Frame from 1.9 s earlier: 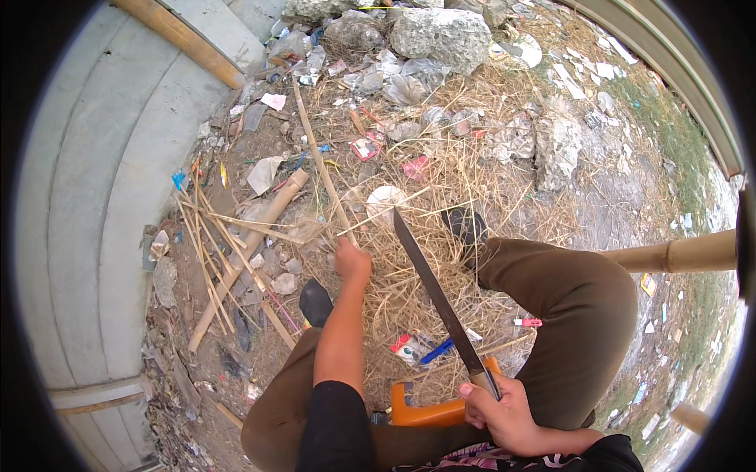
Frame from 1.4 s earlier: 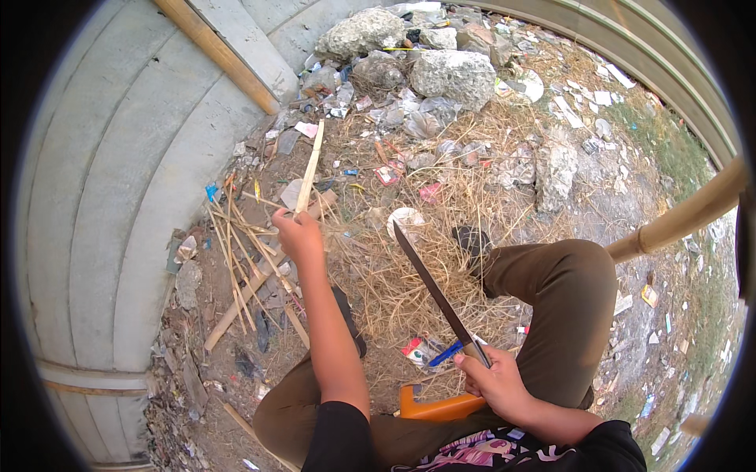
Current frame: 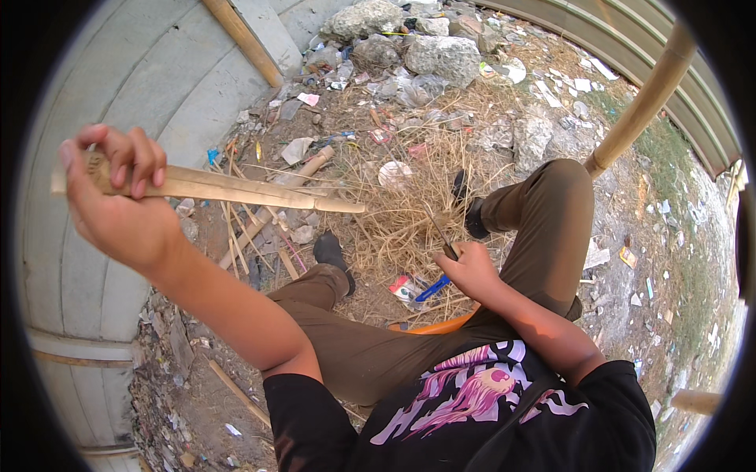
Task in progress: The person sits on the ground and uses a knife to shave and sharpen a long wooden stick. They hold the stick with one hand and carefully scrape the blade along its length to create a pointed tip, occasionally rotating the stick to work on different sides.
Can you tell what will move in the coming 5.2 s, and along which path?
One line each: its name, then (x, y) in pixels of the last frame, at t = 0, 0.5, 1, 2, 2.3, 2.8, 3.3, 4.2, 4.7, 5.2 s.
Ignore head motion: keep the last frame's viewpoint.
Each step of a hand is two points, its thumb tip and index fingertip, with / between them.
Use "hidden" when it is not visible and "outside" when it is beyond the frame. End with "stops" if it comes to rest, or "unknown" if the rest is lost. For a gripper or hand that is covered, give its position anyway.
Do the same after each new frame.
long flat bamboo strip: (242, 191) (243, 245) (245, 276) (297, 145) (321, 123) (374, 121) (430, 56) (432, 286) (432, 280) (438, 280)
machete with wooden handle: (442, 234) (393, 217) stops
blue utility knife: (432, 288) (432, 288) (420, 286) (370, 58) (382, 50) (390, 39) (466, 3) (459, 248) (463, 271) (451, 280)
right hand: (440, 256)/(455, 271) (419, 265)/(417, 253) (438, 290)/(437, 286) (326, 43)/(325, 58) (351, 45)/(343, 64) (383, 50)/(373, 81) (430, 28)/(396, 48) (458, 249)/(472, 253) (465, 273)/(477, 263) (454, 289)/(469, 278)

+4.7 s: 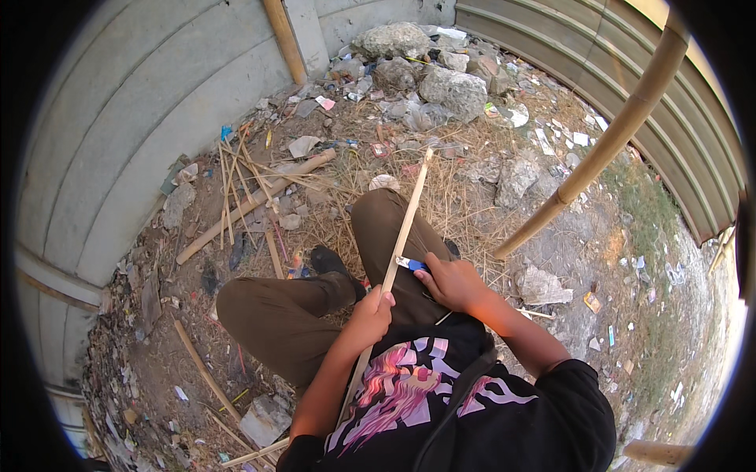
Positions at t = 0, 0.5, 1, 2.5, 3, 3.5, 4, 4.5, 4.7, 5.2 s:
long flat bamboo strip: (391, 274) (395, 275) (399, 277) (412, 270) (412, 263) (413, 251) (411, 248) (406, 269) (408, 262) (414, 267)
blue utility knife: (417, 267) (404, 274) (408, 267) (465, 190) (460, 190) (450, 190) (443, 192) (449, 189) (447, 180) (430, 267)
left hand: (390, 293)/(392, 303) (391, 302)/(393, 314) (393, 308)/(392, 319) outside (369, 372)/(391, 347) (388, 335)/(403, 308) (396, 320)/(410, 288) (388, 276)/(374, 246) (402, 294)/(408, 287) (408, 288)/(408, 297)
right hand: (420, 273)/(433, 267) (408, 283)/(422, 277) (411, 275)/(428, 271) (442, 192)/(443, 214) (437, 190)/(442, 215) (427, 193)/(430, 215) (421, 191)/(426, 214) (428, 198)/(439, 220) (439, 185)/(444, 207) (430, 277)/(456, 276)

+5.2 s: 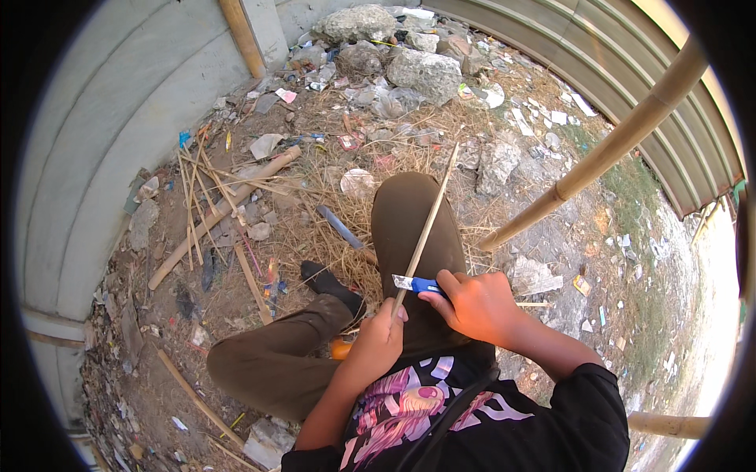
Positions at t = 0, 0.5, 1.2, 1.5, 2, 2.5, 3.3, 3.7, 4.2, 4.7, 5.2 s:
long flat bamboo strip: (405, 283) (404, 280) (404, 274) (418, 256) (421, 258) (421, 276) (422, 281) (410, 273) (415, 269) (419, 266) (423, 266)
blue utility knife: (425, 286) (439, 238) (439, 253) (431, 286) (456, 230) (472, 193) (443, 292) (430, 283) (415, 312) (423, 309) (417, 343)
left hand: (402, 309)/(401, 316) (399, 314)/(397, 321) (397, 312)/(397, 322) (408, 296)/(406, 298) (412, 294)/(408, 304) (409, 313)/(407, 322) (406, 330)/(404, 335) (402, 322)/(398, 329) (391, 349)/(386, 347) stops
right hand: (427, 298)/(455, 293) (442, 245)/(466, 242) (440, 267)/(461, 264) (434, 300)/(458, 294) (451, 248)/(477, 247) (471, 203)/(491, 206) (442, 307)/(468, 298) (430, 297)/(458, 285) (417, 324)/(444, 316) (422, 323)/(453, 316) (422, 347)/(451, 337)

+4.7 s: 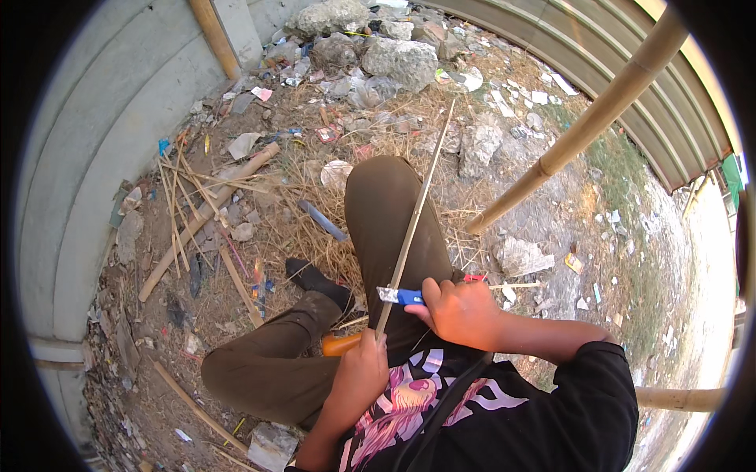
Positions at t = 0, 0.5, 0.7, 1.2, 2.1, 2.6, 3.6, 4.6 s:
long flat bamboo strip: (403, 254) (406, 253) (405, 254) (405, 252) (406, 259) (405, 260) (415, 234) (428, 240)
blue utility knife: (410, 297) (407, 333) (406, 333) (407, 330) (409, 313) (407, 312) (445, 188) (492, 103)
left hand: (383, 341)/(375, 343) (384, 342)/(377, 341) (383, 345)/(377, 343) (384, 346)/(378, 342) (384, 349)/(376, 345) (385, 345)/(376, 345) (397, 326)/(388, 334) (408, 335)/(392, 342)
right hand: (410, 312)/(442, 302) (412, 337)/(442, 324) (408, 347)/(440, 332) (409, 343)/(441, 326) (412, 325)/(423, 323) (419, 322)/(426, 314) (448, 198)/(463, 203) (499, 120)/(500, 125)

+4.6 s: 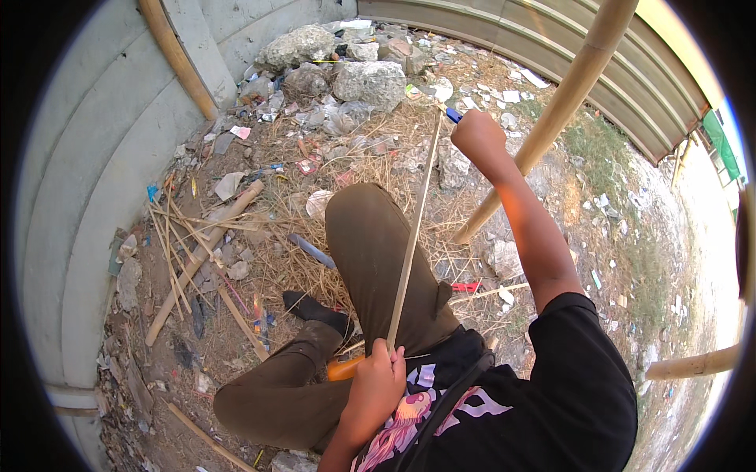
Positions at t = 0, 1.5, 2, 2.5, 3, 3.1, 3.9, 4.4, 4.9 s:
long flat bamboo strip: (409, 260) (392, 234) (356, 227) (368, 221) (387, 219) (391, 223) (375, 208) (380, 211) (373, 211)
blue utility knife: (454, 114) (423, 112) (378, 329) (385, 261) (399, 298) (401, 308) (390, 263) (396, 262) (392, 180)
left hand: (403, 352)/(389, 361) (386, 353)/(380, 354) (366, 336)/(357, 336) (376, 339)/(369, 341) (385, 334)/(373, 332) (385, 336)/(373, 335) (381, 337)/(372, 337) (382, 338)/(372, 337) (380, 343)/(373, 348)
right hand: (463, 130)/(466, 135) (435, 127)/(442, 128) (378, 324)/(392, 319) (386, 253)/(397, 251) (402, 293)/(409, 288) (402, 297)/(412, 293) (397, 244)/(398, 241) (397, 255)/(404, 249) (382, 169)/(394, 171)

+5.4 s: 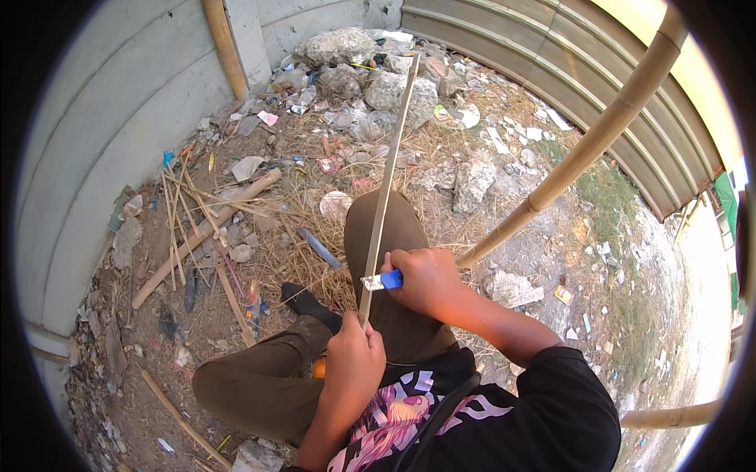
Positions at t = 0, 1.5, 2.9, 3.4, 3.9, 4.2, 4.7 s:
long flat bamboo strip: (380, 212) (384, 207) (386, 192) (394, 193) (377, 185) (412, 196) (396, 187)
blue utility knife: (391, 280) (401, 255) (394, 230) (430, 135) (390, 265) (452, 106) (403, 264)
left hand: (368, 326)/(362, 329) (374, 317)/(361, 315) (377, 320)/(370, 323) (381, 319)/(374, 321) (370, 309)/(363, 313) (389, 315)/(381, 314) (379, 314)/(369, 314)
right hand: (389, 268)/(400, 272) (403, 257)/(407, 254) (389, 220)/(399, 217) (433, 142)/(445, 148) (395, 243)/(406, 242) (454, 116)/(465, 125) (405, 255)/(412, 253)

